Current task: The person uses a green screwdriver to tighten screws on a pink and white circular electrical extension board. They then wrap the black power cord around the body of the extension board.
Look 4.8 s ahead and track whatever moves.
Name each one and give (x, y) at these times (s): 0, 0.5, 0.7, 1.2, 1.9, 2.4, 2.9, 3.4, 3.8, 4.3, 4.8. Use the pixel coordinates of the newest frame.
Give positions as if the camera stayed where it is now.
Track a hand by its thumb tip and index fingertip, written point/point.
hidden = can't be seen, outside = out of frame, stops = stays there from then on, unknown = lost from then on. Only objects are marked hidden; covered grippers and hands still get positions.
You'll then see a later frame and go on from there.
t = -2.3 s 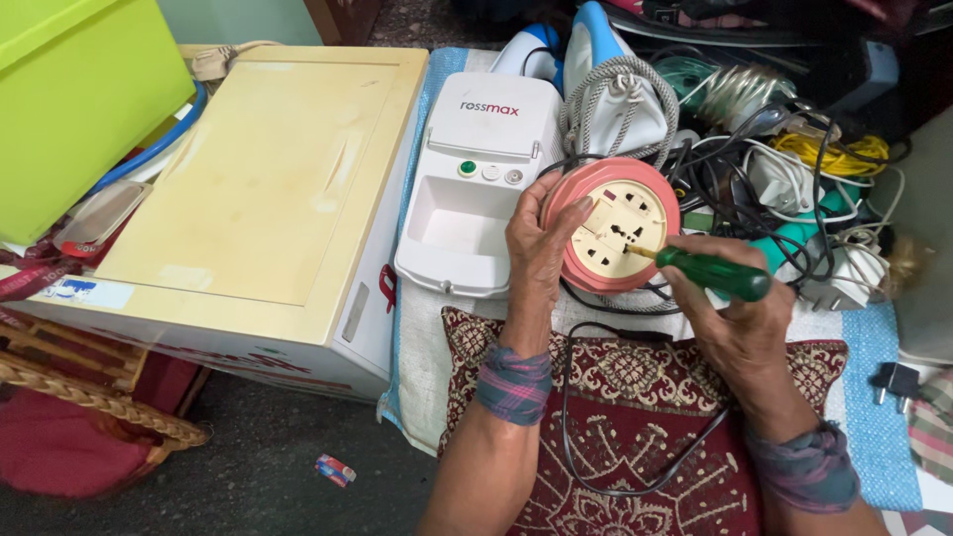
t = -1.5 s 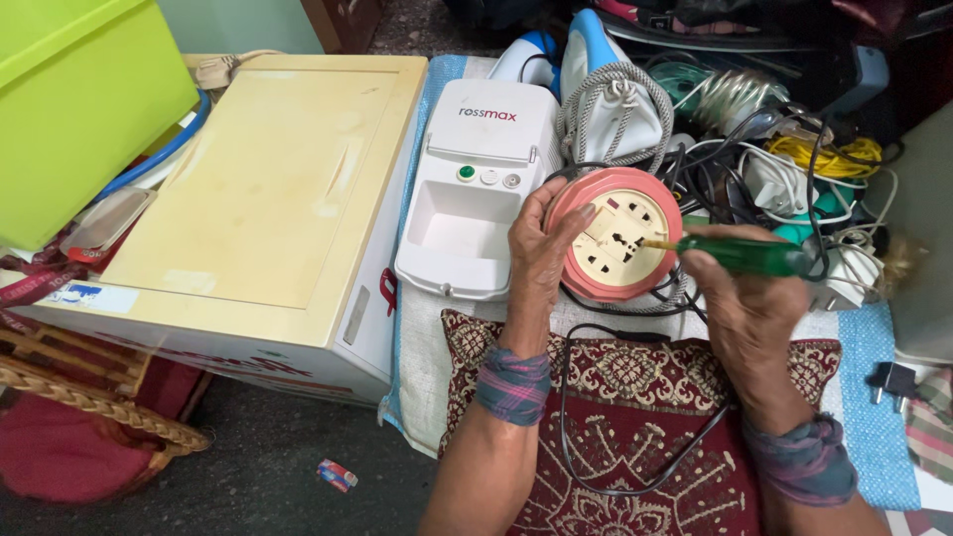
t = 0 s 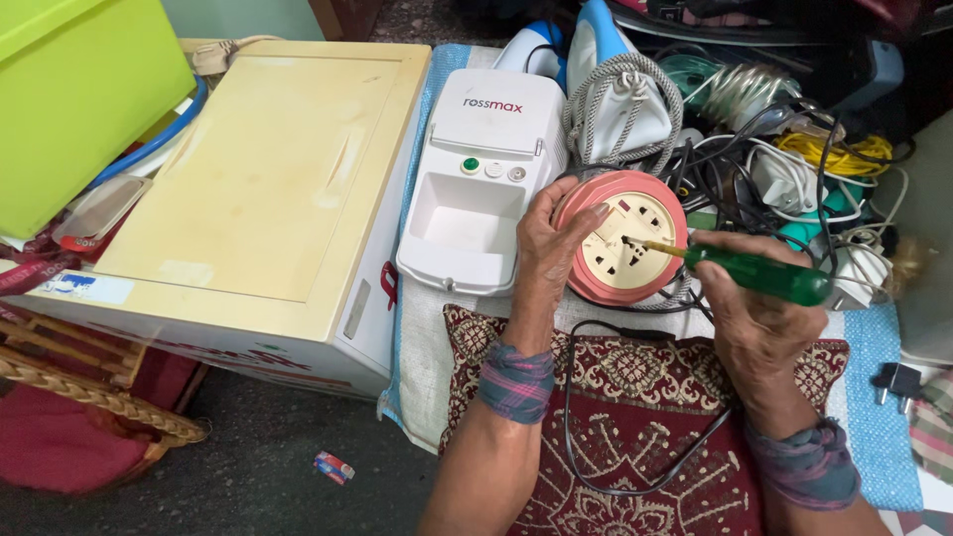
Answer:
green screwdriver: (737, 268) (709, 281) (692, 282) (718, 287) (737, 247) (738, 251) (732, 266) (712, 270) (747, 273) (764, 278) (738, 273)
right hand: (706, 261)/(731, 238) (671, 281)/(698, 255) (660, 287)/(673, 260) (671, 278)/(698, 253) (694, 241)/(708, 232) (699, 245)/(716, 237) (695, 267)/(739, 258) (670, 269)/(685, 253) (708, 260)/(732, 251) (723, 264)/(740, 251) (694, 260)/(719, 246)

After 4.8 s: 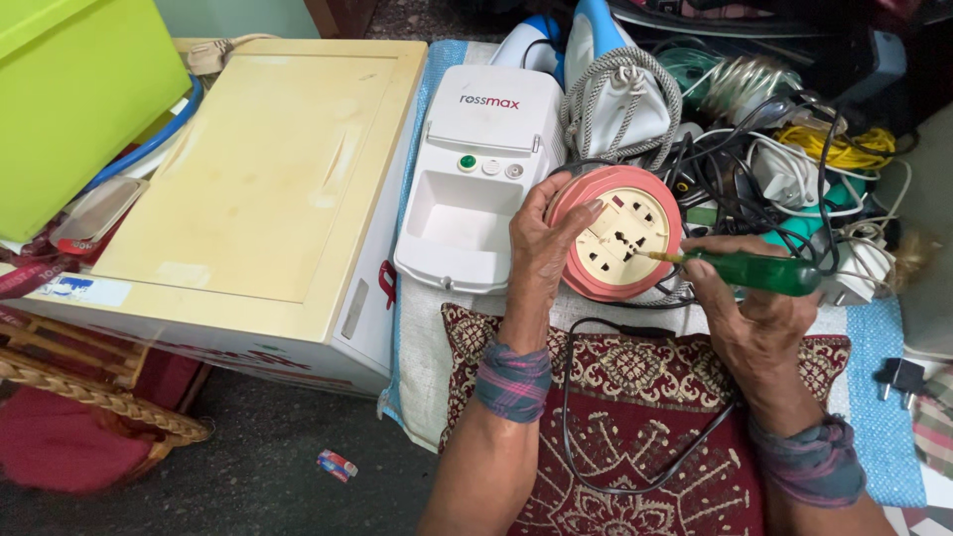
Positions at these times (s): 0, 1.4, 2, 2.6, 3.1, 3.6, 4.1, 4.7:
green screwdriver: (737, 268) (678, 281) (670, 291) (743, 255) (723, 271) (728, 268) (705, 266) (740, 254)
right hand: (693, 255)/(718, 241) (646, 286)/(671, 266) (631, 292)/(650, 267) (697, 243)/(728, 228) (677, 265)/(714, 249) (683, 261)/(705, 243) (663, 274)/(668, 250) (696, 242)/(702, 228)

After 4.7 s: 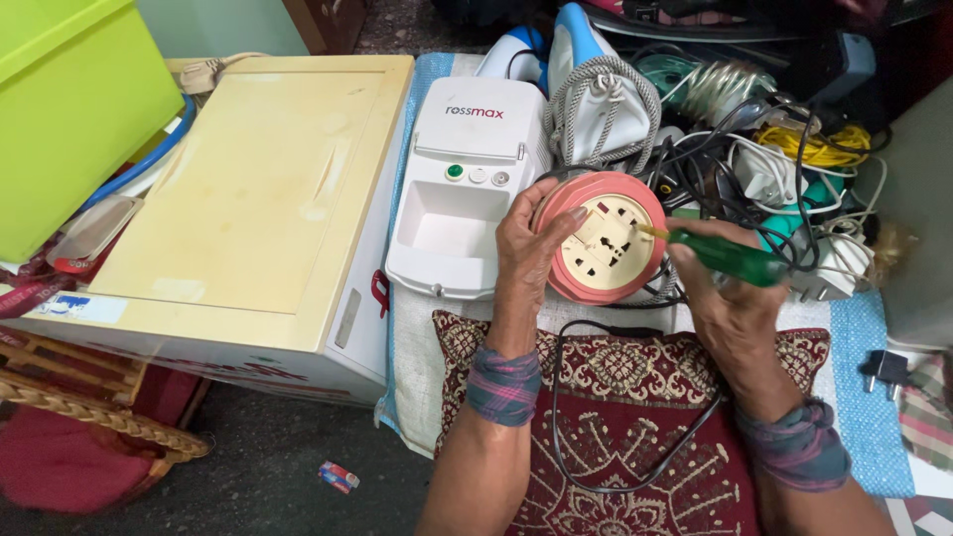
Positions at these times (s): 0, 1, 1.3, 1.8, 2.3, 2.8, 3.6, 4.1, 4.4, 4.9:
pink and white round extension board: (602, 238) (600, 230) (526, 202) (557, 243) (621, 251) (557, 164) (600, 203) (655, 249) (665, 243) (663, 239)
green screwdriver: (715, 253) (737, 258) (788, 259) (724, 284) (668, 308) (616, 329) stops
black power cord: (645, 482) (645, 482) (645, 482) (645, 482) (645, 482) (712, 259) (764, 200) (727, 238) (742, 241) (738, 242)
left hand: (581, 211)/(557, 182) (572, 208)/(543, 176) (468, 193)/(460, 173) (506, 177)/(557, 167) (551, 189)/(551, 141) (485, 134)/(472, 110) (586, 161)/(554, 113) (650, 237)/(610, 153) (662, 227)/(591, 121) (642, 223)/(598, 166)
right hand: (676, 242)/(679, 229) (703, 248)/(698, 239) (749, 242)/(744, 231) (623, 294)/(639, 281) (663, 261)/(676, 210) (690, 248)/(710, 243) (788, 208)/(803, 174) (700, 255)/(696, 193) (702, 240)/(702, 189) (708, 233)/(706, 185)

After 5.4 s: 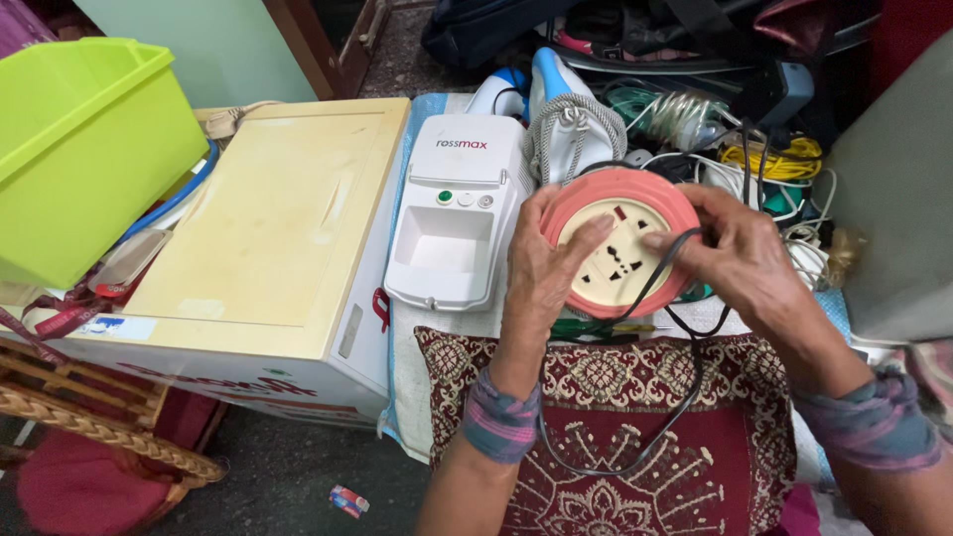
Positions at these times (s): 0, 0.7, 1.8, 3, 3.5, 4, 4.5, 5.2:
pink and white round extension board: (619, 244) (606, 235) (504, 137) (579, 235) (500, 200) (488, 202) (507, 216) (545, 226)
black power cord: (677, 246) (663, 235) (686, 37) (700, 267) (709, 140) (685, 308) (657, 279) (705, 361)
left hand: (625, 233)/(601, 193) (578, 222)/(556, 194) (405, 129)/(444, 95) (488, 209)/(521, 184) (440, 205)/(424, 179) (423, 217)/(430, 193) (431, 208)/(462, 173) (497, 212)/(479, 181)
right hand: (649, 242)/(661, 202) (645, 242)/(661, 195) (708, 165)/(694, 180) (680, 168)/(690, 162) (767, 109)/(744, 102) (715, 280)/(719, 143) (624, 299)/(625, 281) (751, 367)/(739, 344)

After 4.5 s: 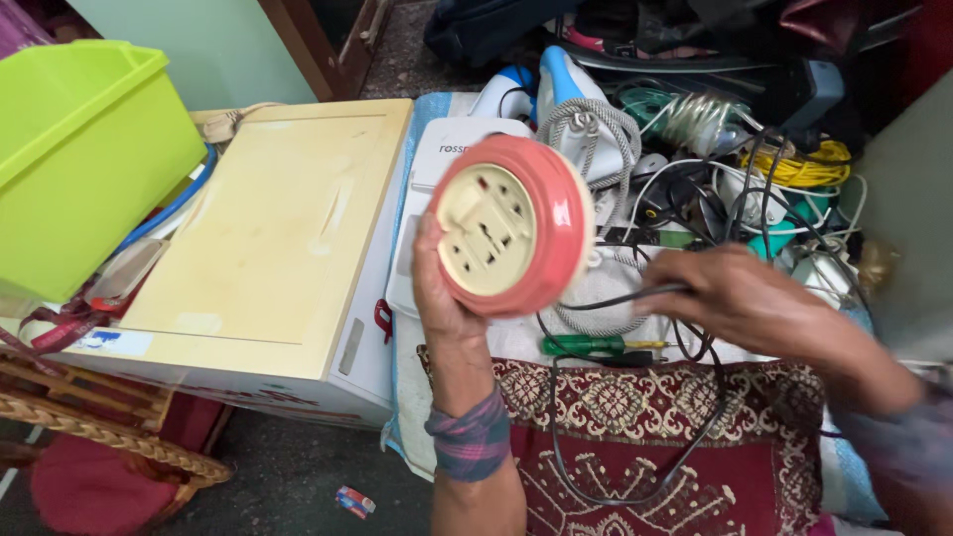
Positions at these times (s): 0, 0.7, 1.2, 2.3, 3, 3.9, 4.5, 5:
pink and white round extension board: (509, 226) (550, 236) (620, 307) (638, 312) (442, 198) (502, 205) (638, 337) (606, 335)
black power cord: (670, 289) (721, 373) (601, 295) (630, 277) (502, 232) (604, 271) (600, 298) (550, 299)
left hand: (428, 220)/(460, 180) (498, 223)/(479, 187) (551, 259)/(573, 202) (583, 271)/(590, 207) (382, 232)/(362, 199) (448, 206)/(432, 172) (576, 269)/(614, 191) (559, 253)/(627, 213)
right hand: (636, 314)/(636, 293) (773, 385)/(758, 358) (621, 226)/(604, 206) (659, 207)/(653, 193) (634, 294)/(616, 271) (769, 327)/(753, 291) (669, 225)/(631, 234) (646, 297)/(622, 257)

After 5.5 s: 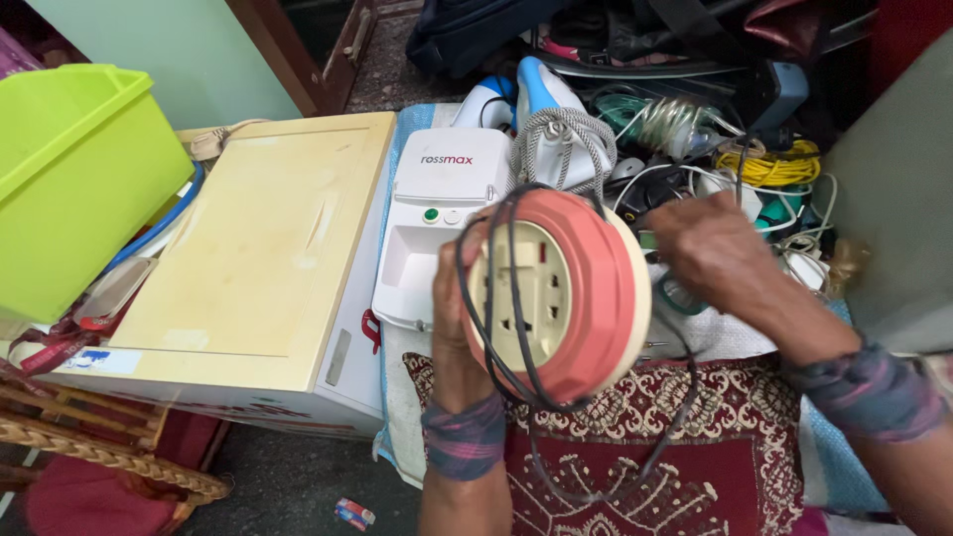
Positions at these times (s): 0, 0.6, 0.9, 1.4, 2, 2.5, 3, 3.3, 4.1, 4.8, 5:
pink and white round extension board: (554, 295) (484, 231) (563, 275) (612, 303) (472, 214) (495, 219) (464, 220) (465, 223) (488, 221) (648, 333) (643, 322)
black power cord: (514, 298) (504, 253) (538, 278) (606, 265) (491, 205) (506, 205) (479, 196) (477, 196) (498, 200) (655, 315) (644, 309)
left hand: (474, 259)/(497, 239) (403, 223)/(412, 191) (469, 232)/(503, 197) (552, 256)/(566, 218) (415, 239)/(388, 209) (462, 240)/(417, 211) (446, 232)/(411, 201) (453, 230)/(417, 202) (458, 232)/(429, 199) (598, 286)/(609, 218) (581, 276)/(594, 206)
right hand: (673, 233)/(664, 230) (800, 273)/(814, 250) (673, 226)/(666, 170) (633, 166)/(627, 172) (619, 279)/(624, 286) (635, 327)/(639, 302) (727, 403)/(706, 307) (725, 393)/(728, 315) (723, 367)/(719, 347) (676, 207)/(656, 200) (651, 257)/(630, 235)

